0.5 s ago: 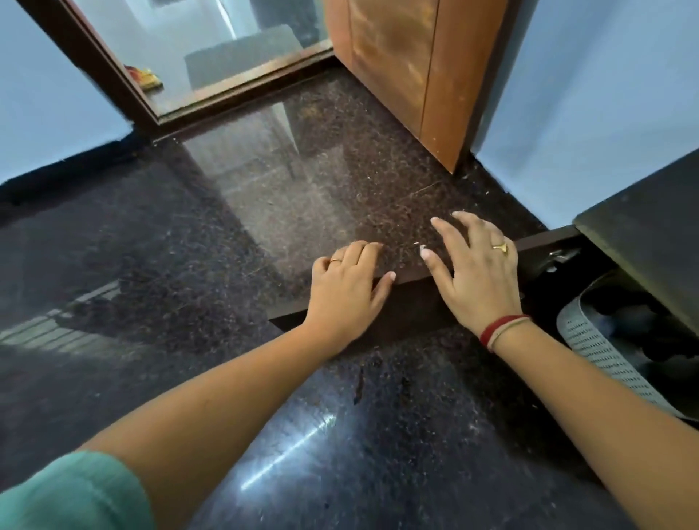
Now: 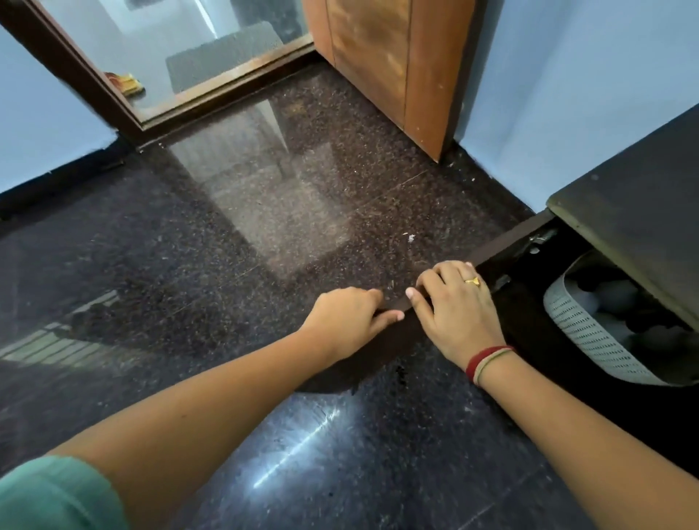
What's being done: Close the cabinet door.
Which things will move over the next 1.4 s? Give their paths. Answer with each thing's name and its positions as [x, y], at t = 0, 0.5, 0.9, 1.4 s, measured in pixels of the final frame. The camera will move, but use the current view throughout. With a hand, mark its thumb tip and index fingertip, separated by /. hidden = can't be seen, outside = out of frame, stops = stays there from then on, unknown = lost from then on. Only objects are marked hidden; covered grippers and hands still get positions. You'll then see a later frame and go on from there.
dark wooden cabinet door: [410, 322] [531, 387] [617, 351] [666, 361]
left hand: [403, 308]/[373, 307] [513, 408]/[512, 433] [680, 414]/[664, 435] outside
right hand: [414, 287]/[425, 293] [523, 422]/[518, 373] outside outside

